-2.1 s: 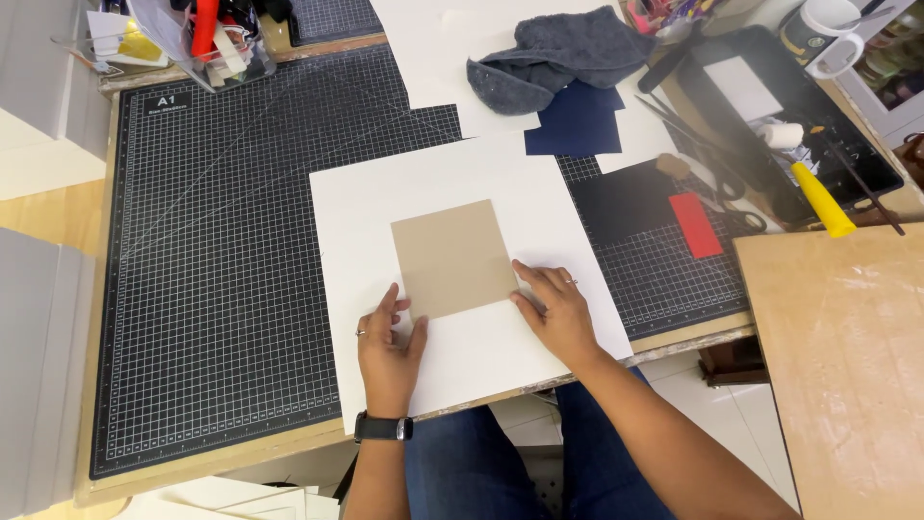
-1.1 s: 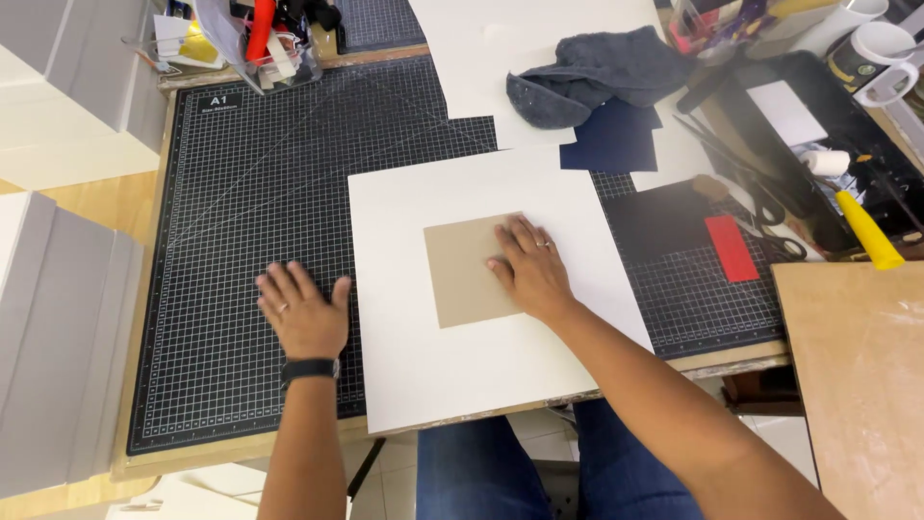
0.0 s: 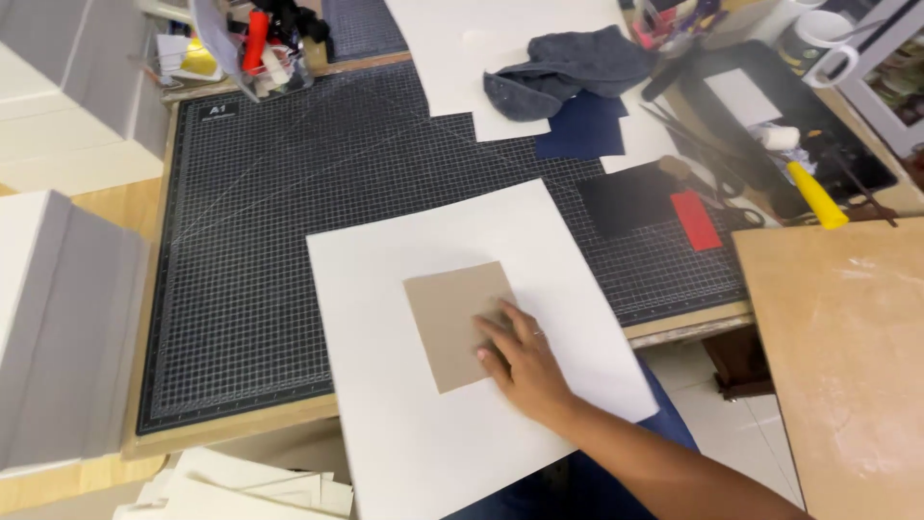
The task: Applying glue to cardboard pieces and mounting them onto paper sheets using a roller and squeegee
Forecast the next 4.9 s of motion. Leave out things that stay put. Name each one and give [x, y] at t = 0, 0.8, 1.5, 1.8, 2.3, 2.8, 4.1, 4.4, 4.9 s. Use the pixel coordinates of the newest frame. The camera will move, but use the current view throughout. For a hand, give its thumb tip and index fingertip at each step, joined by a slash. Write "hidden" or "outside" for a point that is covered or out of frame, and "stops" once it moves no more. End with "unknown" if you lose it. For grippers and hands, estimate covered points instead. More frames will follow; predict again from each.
large white paper sheet: [469, 339] [462, 267] [455, 287] stops
red plastic squeegee: [696, 221] [696, 221] [691, 201] [565, 241] [470, 207] [516, 209] [424, 229] [423, 256] [439, 329]
left hand: outside/[397, 479] [482, 290]/[478, 250] [569, 303]/[548, 260] [450, 283]/[419, 253] [452, 297]/[424, 267] [449, 282]/[426, 251] [406, 287]/[389, 260] [396, 288]/[378, 261] [389, 293]/[372, 267]
right hand: [481, 355]/[476, 321] [569, 297]/[561, 300] [694, 209]/[701, 207] [569, 243]/[563, 232] [475, 212]/[462, 202] [504, 201]/[506, 199] [431, 237]/[415, 231] [430, 265]/[415, 258] [446, 340]/[432, 335]

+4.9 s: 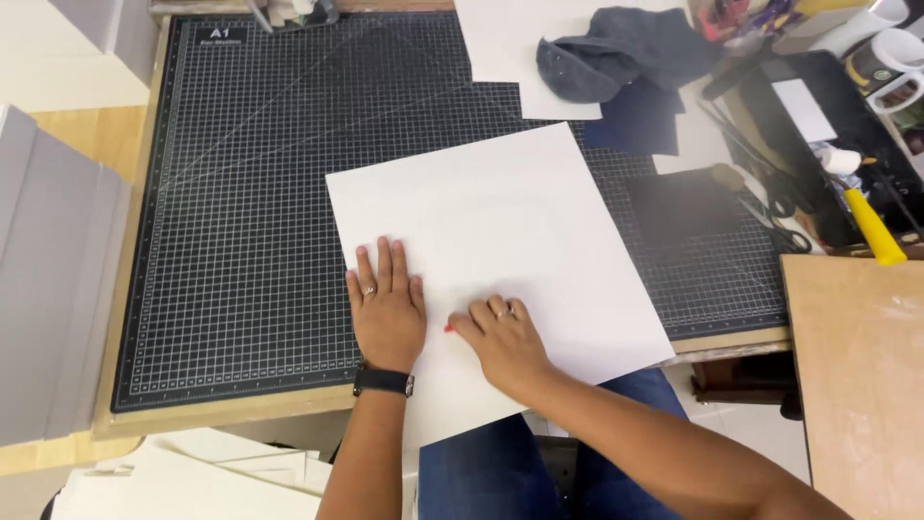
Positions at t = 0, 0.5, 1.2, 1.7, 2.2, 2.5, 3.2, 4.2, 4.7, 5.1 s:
red plastic squeegee: [469, 324] [573, 298] [528, 179] [572, 271] [533, 181] [526, 226] [510, 194] [537, 278] [529, 200] [490, 201]
left hand: [417, 277]/[397, 245] [416, 279]/[393, 246] [504, 273]/[480, 232] [468, 258]/[440, 225] [467, 260]/[440, 226] [468, 259]/[441, 226] [451, 268]/[428, 234] [420, 273]/[397, 239] [429, 279]/[408, 244] [421, 281]/[401, 246]
right hand: [474, 335]/[458, 327] [576, 308]/[563, 300] [530, 189]/[524, 177] [565, 270]/[582, 280] [535, 187]/[531, 174] [528, 235]/[524, 230] [506, 200]/[503, 189] [538, 288]/[529, 280] [526, 207]/[537, 181] [498, 214]/[495, 186]

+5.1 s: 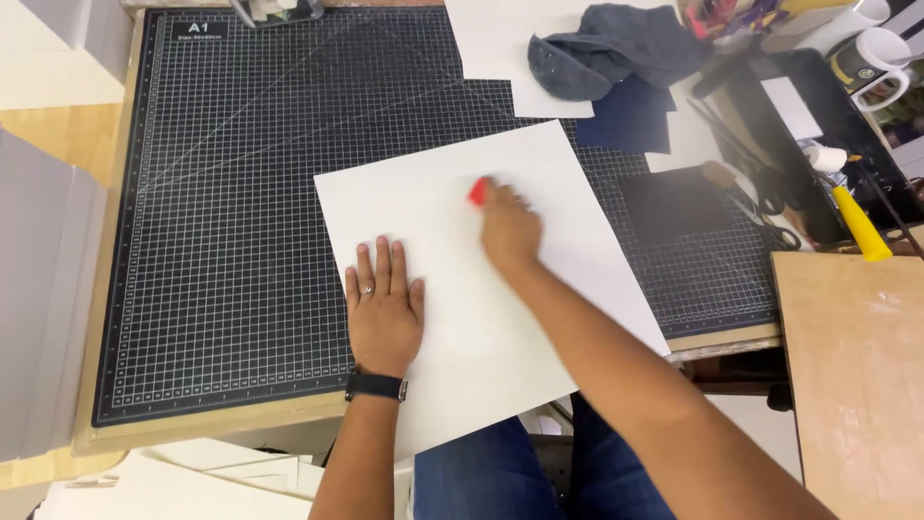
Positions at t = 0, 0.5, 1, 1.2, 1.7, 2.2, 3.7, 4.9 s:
large white paper sheet: [482, 276] [482, 276] [482, 276] [482, 276] [482, 276] [482, 276] [518, 250] [510, 252]
red plastic squeegee: [487, 199] [525, 203] [527, 232] [451, 297] [460, 310] [454, 315] [540, 260] [517, 299]
left hand: [420, 281]/[398, 245] [416, 281]/[395, 245] [396, 288]/[376, 253] [397, 286]/[376, 253] [398, 287]/[377, 254] [400, 286]/[377, 253] [606, 368]/[578, 315] [478, 310]/[448, 270]
right hand: [495, 213]/[492, 184] [525, 214]/[534, 187] [535, 248]/[535, 219] [458, 311]/[444, 281] [465, 323]/[451, 298] [460, 328]/[447, 301] [549, 266]/[529, 260] [515, 308]/[524, 301]

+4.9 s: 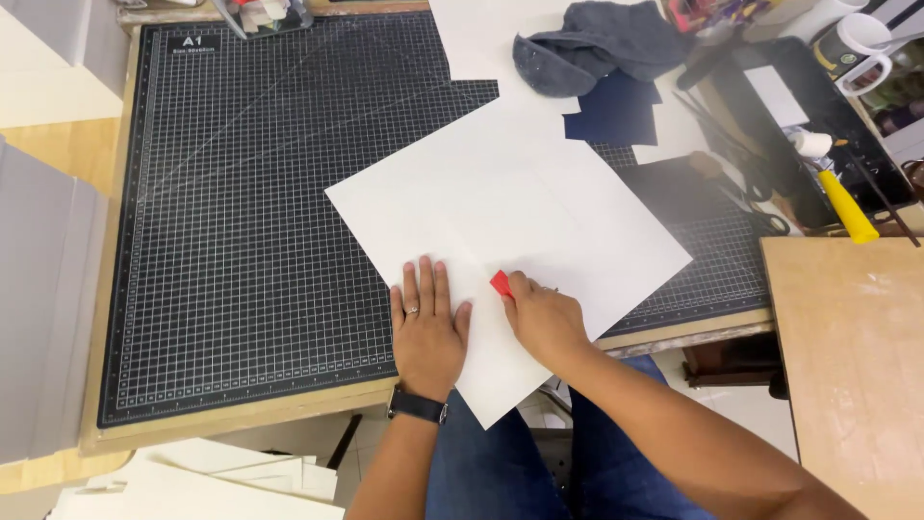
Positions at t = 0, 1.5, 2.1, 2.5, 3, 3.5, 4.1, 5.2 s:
red plastic squeegee: [510, 292] [481, 262] [457, 225] [477, 286] [488, 301] [569, 257] [582, 242] [500, 159]
left hand: [470, 303]/[440, 265] [495, 345]/[480, 300] [452, 305]/[430, 267] [447, 303]/[427, 267] [448, 304]/[428, 267] [447, 303]/[427, 268] [567, 309]/[546, 264] [563, 335]/[552, 288]
right hand: [508, 300]/[516, 294] [498, 263]/[476, 260] [459, 230]/[453, 223] [479, 293]/[477, 289] [490, 305]/[484, 299] [571, 262]/[568, 255] [580, 249]/[574, 238] [500, 160]/[495, 152]

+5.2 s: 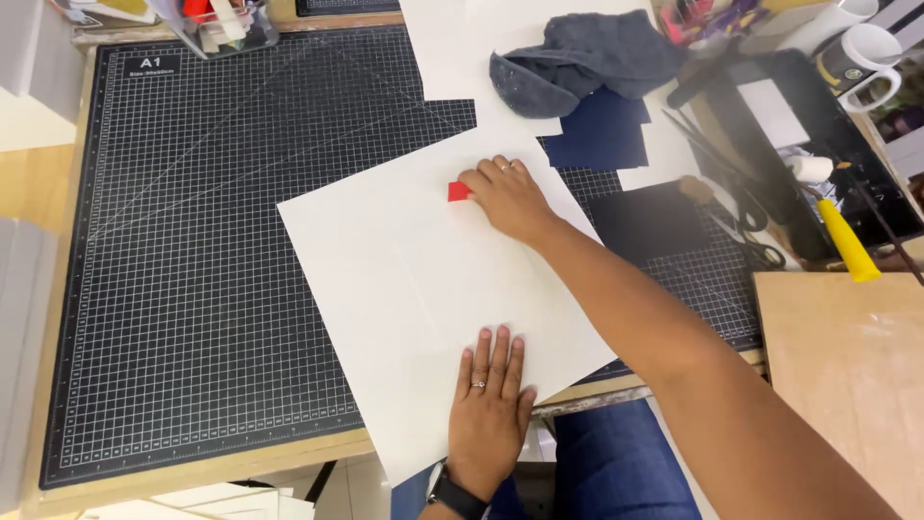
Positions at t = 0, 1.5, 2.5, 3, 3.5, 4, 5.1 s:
red plastic squeegee: [472, 189] [471, 315] [433, 279] [534, 261] [521, 236] [473, 209] [430, 278]
left hand: [534, 387]/[520, 338] [540, 418]/[520, 368] [531, 438]/[512, 381] [500, 439]/[483, 387] [499, 437]/[476, 387] [501, 438]/[476, 386] [518, 453]/[476, 390]
right hand: [471, 191]/[466, 182] [490, 335]/[463, 316] [450, 287]/[421, 281] [538, 274]/[541, 252] [531, 263]/[532, 225] [482, 219]/[480, 199] [438, 302]/[432, 267]

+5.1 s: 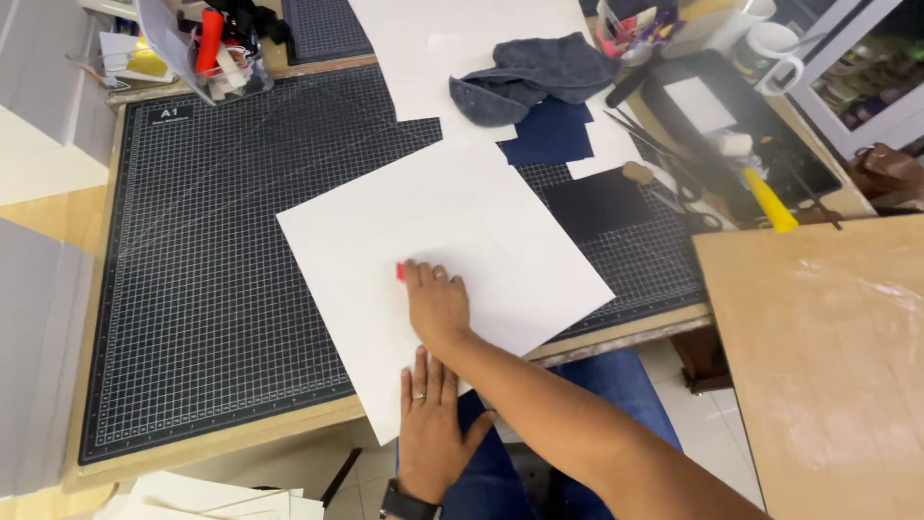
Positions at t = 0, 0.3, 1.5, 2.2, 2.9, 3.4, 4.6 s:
tan cardboard square: hidden hidden hidden [453, 276] [446, 258] [440, 249] [440, 249]
red plastic squeegee: [414, 276] [504, 244] [623, 227] stops
left hand: [493, 410]/[450, 354] [488, 418]/[455, 353] [452, 372]/[467, 348] [366, 107]/[373, 99] [509, 301]/[482, 245] [501, 286]/[475, 234] [499, 289]/[477, 238]
right hand: [420, 292]/[413, 261] [507, 259]/[503, 240] [630, 263]/[641, 238] [622, 266]/[637, 240] [616, 267]/[634, 239] [616, 277]/[637, 268] [611, 292]/[628, 288]

